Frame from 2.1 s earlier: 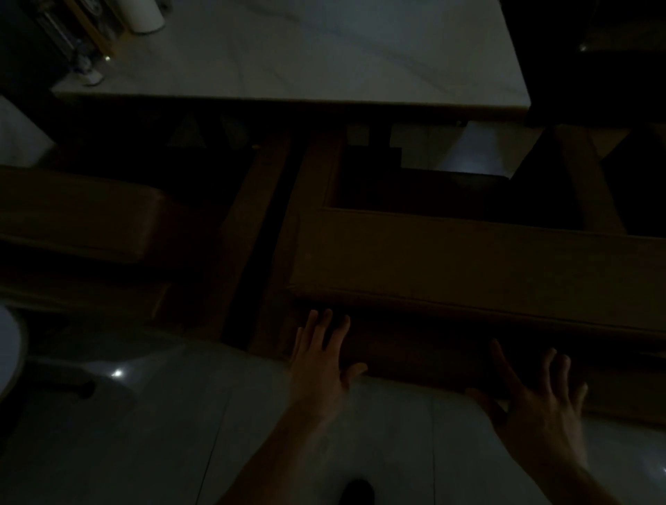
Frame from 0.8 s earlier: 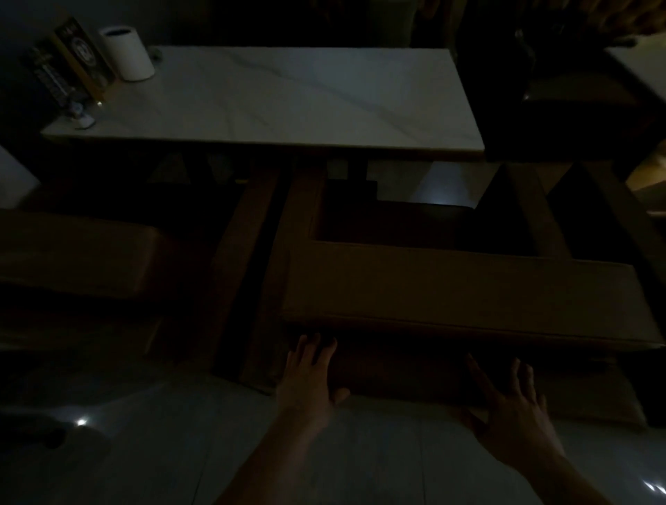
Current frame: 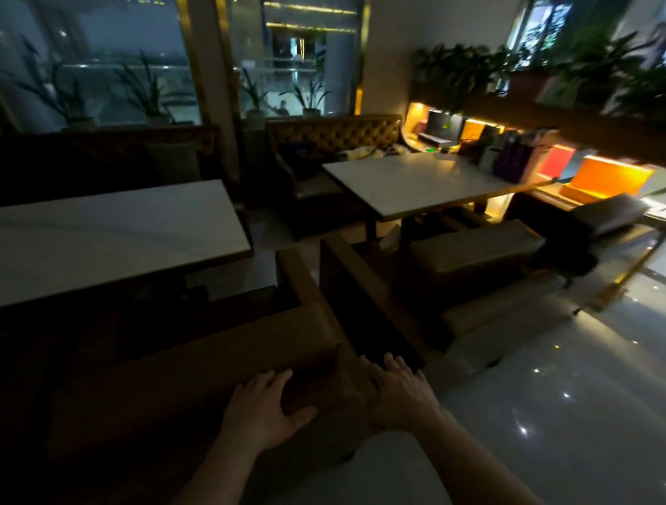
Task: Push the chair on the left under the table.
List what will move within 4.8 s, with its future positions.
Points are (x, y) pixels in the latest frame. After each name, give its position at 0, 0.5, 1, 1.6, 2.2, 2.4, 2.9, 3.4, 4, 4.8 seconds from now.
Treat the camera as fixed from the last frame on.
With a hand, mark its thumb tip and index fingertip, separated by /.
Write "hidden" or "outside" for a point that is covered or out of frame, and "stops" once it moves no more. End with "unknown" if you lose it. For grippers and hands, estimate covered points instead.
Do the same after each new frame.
brown leather armchair: (453, 276) (453, 276) (453, 276) (453, 276) (452, 275) (456, 271) (459, 277) (477, 300) (467, 282) (460, 268)
left hand: (317, 404)/(292, 366) (528, 355)/(485, 307) (554, 312)/(522, 281) (531, 295)/(500, 275) (506, 305)/(474, 287) (506, 306)/(475, 290) (513, 320)/(480, 301) (540, 349)/(500, 330) (510, 331)/(475, 313) (496, 324)/(463, 304)
right hand: (343, 390)/(362, 350) (556, 356)/(559, 314) (603, 325)/(609, 300) (565, 293)/(560, 277) (526, 298)/(515, 272) (527, 297)/(515, 273) (533, 310)/(519, 286) (558, 337)/(540, 308) (532, 320)/(513, 295) (523, 311)/(505, 288)

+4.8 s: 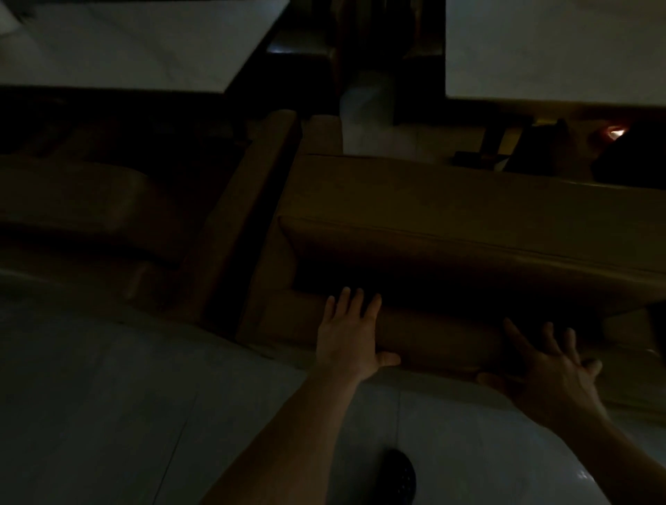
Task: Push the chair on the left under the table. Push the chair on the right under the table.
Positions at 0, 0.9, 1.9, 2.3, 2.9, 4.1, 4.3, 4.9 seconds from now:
brown leather armchair: (473, 234) (464, 217) (472, 227) (468, 239) (572, 244) stops
left hand: (401, 356)/(378, 290) (402, 334)/(378, 273) (403, 335)/(379, 273) (402, 334)/(378, 274) (396, 328)/(379, 276) outside unknown
right hand: (482, 375)/(510, 315) (481, 353)/(505, 298) (480, 349)/(504, 297) (473, 346)/(503, 295) (493, 335)/(502, 307) outside unknown

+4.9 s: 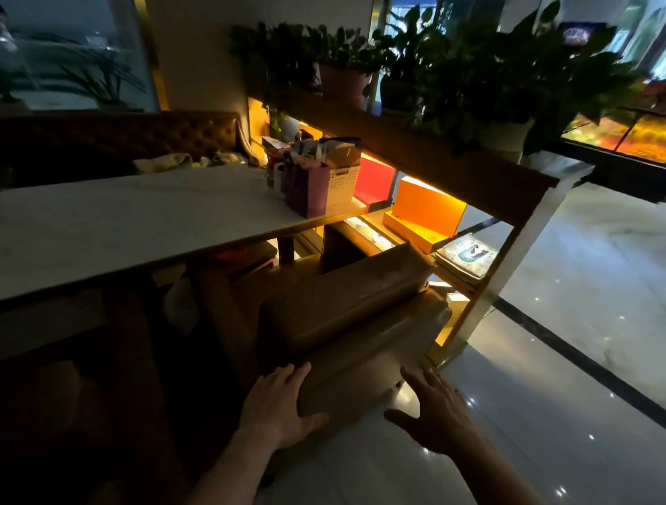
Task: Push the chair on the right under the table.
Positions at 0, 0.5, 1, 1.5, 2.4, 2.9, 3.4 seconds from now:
brown leather armchair: (338, 312) (338, 312) (338, 312) (362, 289) (385, 337) (357, 313) (334, 296)
left hand: (330, 414)/(307, 357) (365, 365)/(340, 335) (362, 364)/(330, 344) (355, 362)/(325, 352) (385, 437)/(349, 426) (351, 398)/(320, 385) (325, 373)/(296, 359)
right hand: (380, 408)/(402, 360) (393, 350)/(401, 325) (389, 336)/(386, 307) (389, 342)/(388, 316) (423, 400)/(415, 374) (395, 371)/(386, 345) (370, 348)/(364, 325)

